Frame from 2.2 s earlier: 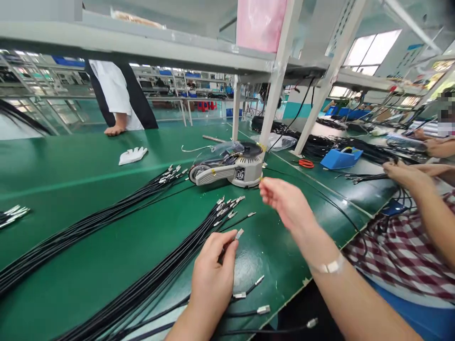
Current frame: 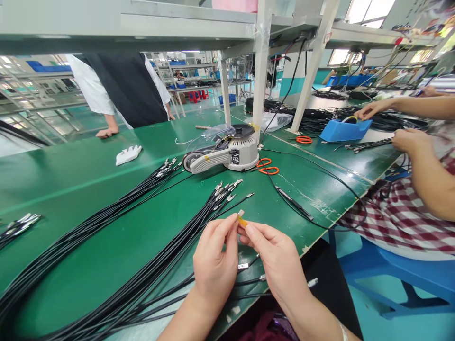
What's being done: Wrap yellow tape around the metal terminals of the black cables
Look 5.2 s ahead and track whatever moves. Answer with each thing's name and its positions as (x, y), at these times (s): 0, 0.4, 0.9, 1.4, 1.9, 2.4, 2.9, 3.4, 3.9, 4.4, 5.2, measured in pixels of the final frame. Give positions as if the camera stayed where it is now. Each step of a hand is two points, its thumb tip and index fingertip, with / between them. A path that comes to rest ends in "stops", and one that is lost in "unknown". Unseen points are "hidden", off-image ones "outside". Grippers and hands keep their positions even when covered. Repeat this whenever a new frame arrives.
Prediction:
black cable with metal terminal: (240, 214) (239, 213) (240, 214) (242, 217) (241, 216) (242, 216) (242, 215) (240, 214) (243, 217) (241, 216) (258, 233)
piece of yellow tape: (243, 224) (239, 219) (241, 220) (242, 224) (242, 222) (241, 222) (241, 221) (239, 220) (240, 221) (239, 221) (254, 237)
left hand: (235, 229)/(241, 219) (235, 228)/(238, 221) (236, 227)/(238, 224) (237, 229)/(240, 227) (235, 232)/(241, 230) (234, 232)/(244, 226) (234, 233)/(242, 223) (235, 228)/(238, 228) (241, 225)/(240, 232) (239, 226)/(242, 236) (259, 243)/(252, 256)
right hand: (247, 227)/(239, 221) (256, 221)/(247, 215) (245, 222)/(243, 227) (248, 230)/(245, 235) (247, 227)/(244, 232) (244, 227)/(242, 232) (244, 227)/(243, 232) (245, 225)/(242, 227) (245, 223)/(244, 228) (245, 224)/(243, 231) (266, 232)/(257, 226)

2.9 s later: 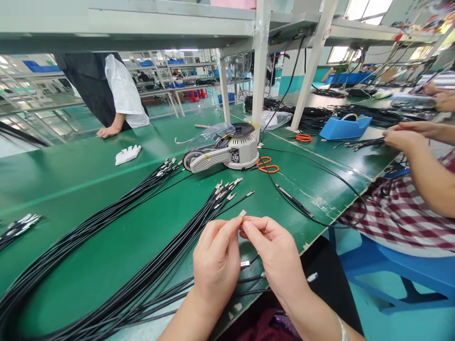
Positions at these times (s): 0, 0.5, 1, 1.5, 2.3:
black cable with metal terminal: (242, 213) (240, 212) (243, 215) (242, 214) (258, 230)
piece of yellow tape: (242, 219) (240, 218) (241, 219) (240, 219) (255, 234)
left hand: (234, 231)/(243, 220) (236, 226)/(238, 226) (242, 223)/(241, 230) (240, 223)/(243, 233) (259, 240)/(253, 253)
right hand: (245, 224)/(243, 229) (245, 223)/(243, 225) (246, 221)/(244, 226) (245, 222)/(244, 228) (267, 229)/(257, 224)

